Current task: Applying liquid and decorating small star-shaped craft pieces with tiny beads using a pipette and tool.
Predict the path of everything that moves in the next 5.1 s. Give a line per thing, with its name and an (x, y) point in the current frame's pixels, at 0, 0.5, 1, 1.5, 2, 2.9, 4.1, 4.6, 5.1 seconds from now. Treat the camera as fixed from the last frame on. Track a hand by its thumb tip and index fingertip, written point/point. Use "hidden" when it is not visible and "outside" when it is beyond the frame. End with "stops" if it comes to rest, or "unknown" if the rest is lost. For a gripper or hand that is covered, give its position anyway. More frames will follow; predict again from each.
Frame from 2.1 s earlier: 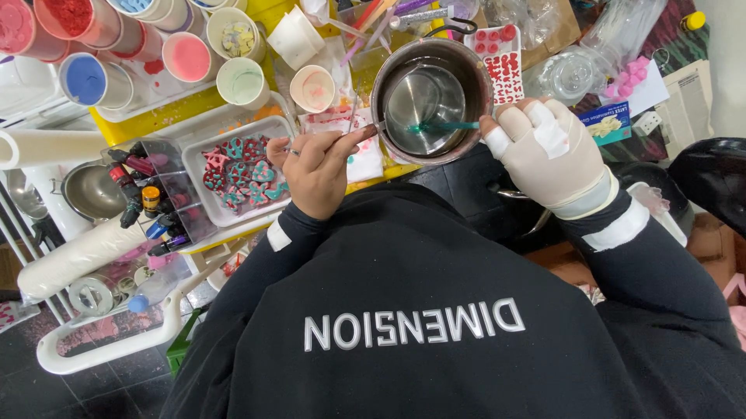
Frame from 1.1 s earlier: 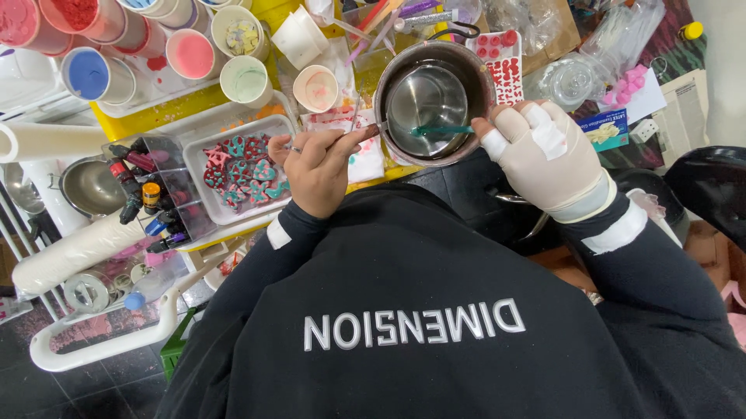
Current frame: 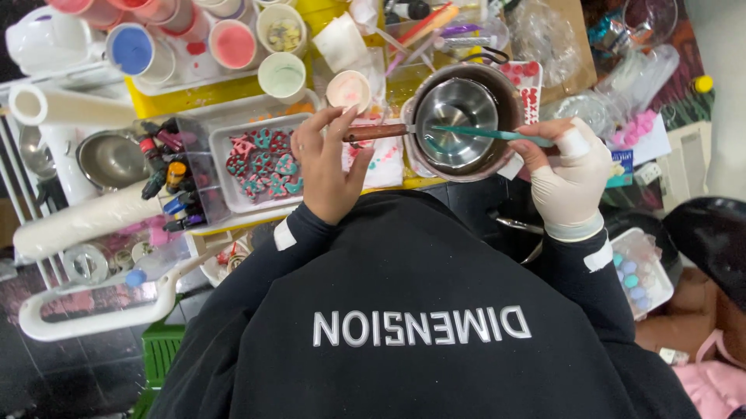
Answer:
teal plastic pipette: (494, 134) (506, 117) (506, 123) (503, 123) (502, 121) (515, 119) (522, 128) stops
pink star-shaped craft piece: (242, 145) (242, 145) (246, 143) (248, 142) (246, 144) (350, 148) (393, 171) (397, 169) (398, 168)
left hand: (370, 149)/(351, 110) (232, 162)/(214, 140) (238, 143)/(226, 135) (242, 149)/(224, 129) (246, 154)/(220, 124) (350, 168)/(323, 120) (387, 190)/(383, 132) (392, 188)/(395, 136) (396, 187)/(398, 139)
right hand: (512, 140)/(528, 135) (531, 125)/(543, 122) (534, 133)/(543, 127) (527, 131)/(537, 128) (526, 129)/(537, 126) (538, 127)/(552, 121) (556, 137)/(561, 125) (555, 136)/(560, 126) (549, 144)/(557, 131)

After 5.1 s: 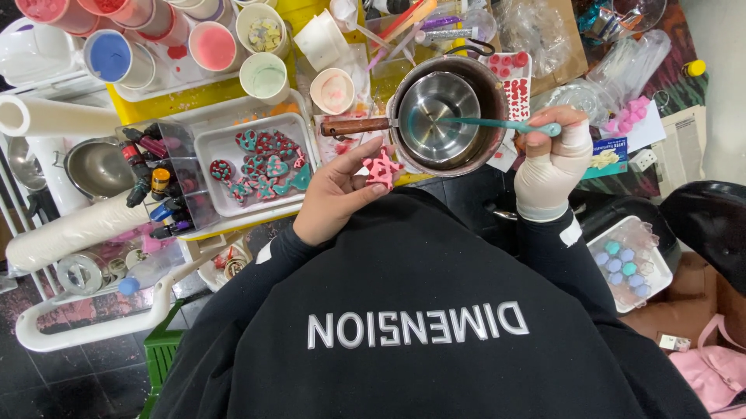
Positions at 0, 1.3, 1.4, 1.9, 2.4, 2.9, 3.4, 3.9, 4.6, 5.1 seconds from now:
teal plastic pipette: (501, 125) (531, 165) (530, 167) (525, 166) (522, 165) (520, 164) (523, 167) (522, 170) (551, 155) (556, 157)
pink star-shaped craft piece: (382, 169) (428, 152) (427, 153) (431, 154) (429, 155) (427, 153) (423, 150) (422, 148) (425, 142) (435, 141)
left hand: (380, 188)/(380, 139) (414, 166)/(408, 110) (415, 168)/(407, 110) (420, 169)/(412, 110) (419, 168)/(411, 111) (418, 167)/(408, 109) (414, 165)/(403, 105) (410, 164)/(400, 105) (416, 161)/(419, 116) (435, 162)/(435, 114)
right hand: (530, 138)/(540, 124) (575, 205)/(587, 173) (572, 208)/(582, 175) (566, 205)/(578, 177) (562, 202)/(576, 175) (558, 199)/(574, 174) (561, 200)/(578, 177) (560, 198)/(577, 179) (601, 195)/(613, 167) (607, 199)/(621, 172)

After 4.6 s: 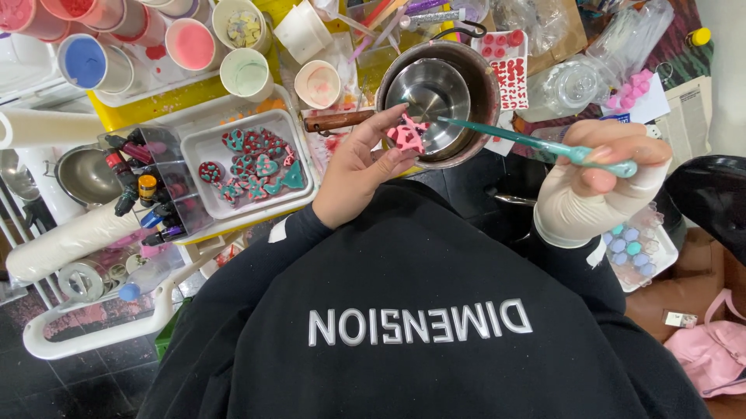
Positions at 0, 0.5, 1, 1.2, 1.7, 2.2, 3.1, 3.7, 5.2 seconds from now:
teal plastic pipette: (539, 143) (544, 145) (525, 150) (522, 148) (522, 144) (517, 143) (520, 140) (535, 136) (517, 153)
pink star-shaped craft piece: (408, 134) (420, 132) (425, 136) (425, 135) (432, 134) (431, 136) (429, 134) stops
left hand: (399, 154)/(401, 107) (421, 155)/(418, 103) (420, 154)/(420, 117) (420, 154)/(421, 115) (427, 153)/(427, 116) (424, 154)/(428, 119) (422, 155)/(423, 118) (419, 152)/(421, 117) (432, 152)/(418, 107)
right hand: (591, 185)/(604, 153) (598, 189)/(613, 158) (574, 183)/(586, 155) (569, 177)/(580, 152) (566, 169)/(580, 147) (562, 168)/(575, 145) (570, 160)/(584, 141) (591, 162)/(600, 141) (565, 186)/(574, 160)

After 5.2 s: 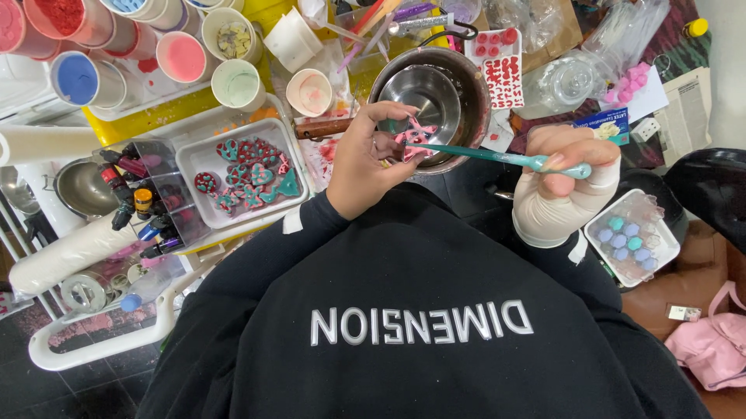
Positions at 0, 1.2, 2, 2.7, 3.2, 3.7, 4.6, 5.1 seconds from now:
teal plastic pipette: (501, 157) (529, 158) (522, 152) (511, 153) (521, 148) (526, 142) (521, 143) (517, 146)
pink star-shaped craft piece: (416, 136) (428, 124) stops
left hand: (419, 158)/(403, 115) (428, 150)/(417, 99) (430, 146)/(423, 97) (431, 147)/(422, 99) (435, 145)/(419, 97) (431, 143)/(417, 98) (433, 148)/(417, 100) (434, 143)/(410, 96)
right hand: (549, 190)/(559, 163) (577, 194)/(585, 164) (567, 179)/(579, 155) (553, 180)/(566, 157) (562, 175)/(576, 152) (572, 170)/(587, 149) (565, 180)/(578, 158) (561, 182)/(576, 160)

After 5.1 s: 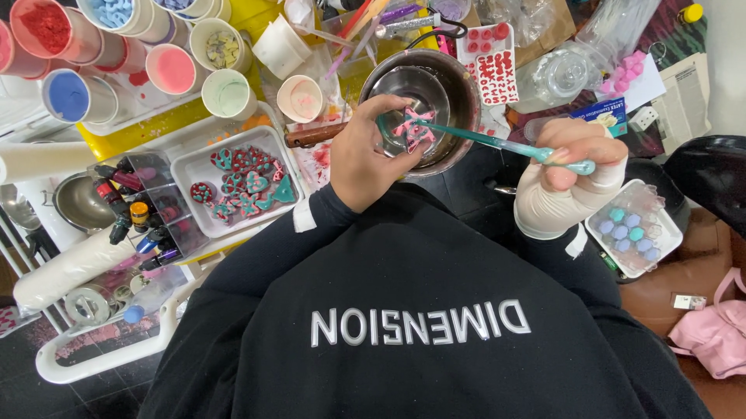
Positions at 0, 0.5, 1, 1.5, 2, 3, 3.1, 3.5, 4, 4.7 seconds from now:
teal plastic pipette: (506, 144) (507, 153) (508, 157) (530, 148) (516, 154) (522, 146) (528, 148) (504, 152) stops
right hand: (550, 180)/(566, 156) (550, 189)/(561, 163) (547, 193)/(562, 167) (578, 189)/(594, 161) (559, 188)/(571, 159) (566, 179)/(582, 153) (579, 184)/(590, 158) (549, 185)/(562, 161) (538, 179)/(554, 154) (541, 181)/(555, 156)

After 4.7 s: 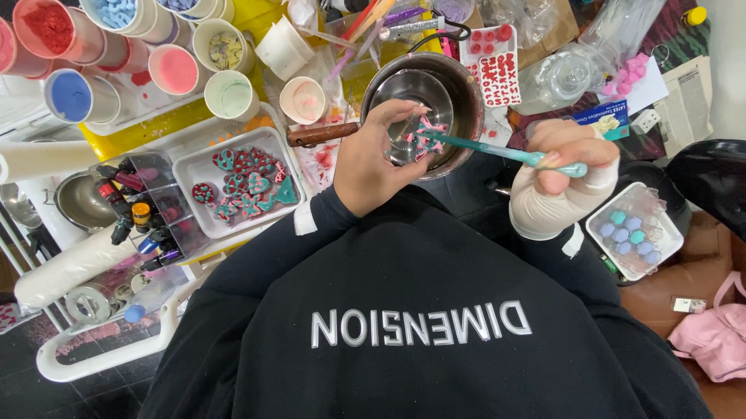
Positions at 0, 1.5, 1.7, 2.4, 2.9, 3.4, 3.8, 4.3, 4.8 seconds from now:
teal plastic pipette: (504, 151) (512, 149) (534, 149) (522, 151) (521, 158) (514, 140) stops
left hand: (428, 158)/(410, 101) (427, 160)/(406, 103) (423, 158)/(398, 104) stops
right hand: (543, 184)/(557, 159) (560, 181)/(575, 159) (573, 187)/(593, 164) (561, 189)/(574, 163) (568, 195)/(585, 173) (563, 170)/(574, 143) (552, 166)/(566, 142) (562, 167)/(576, 142) (553, 168)/(565, 143)

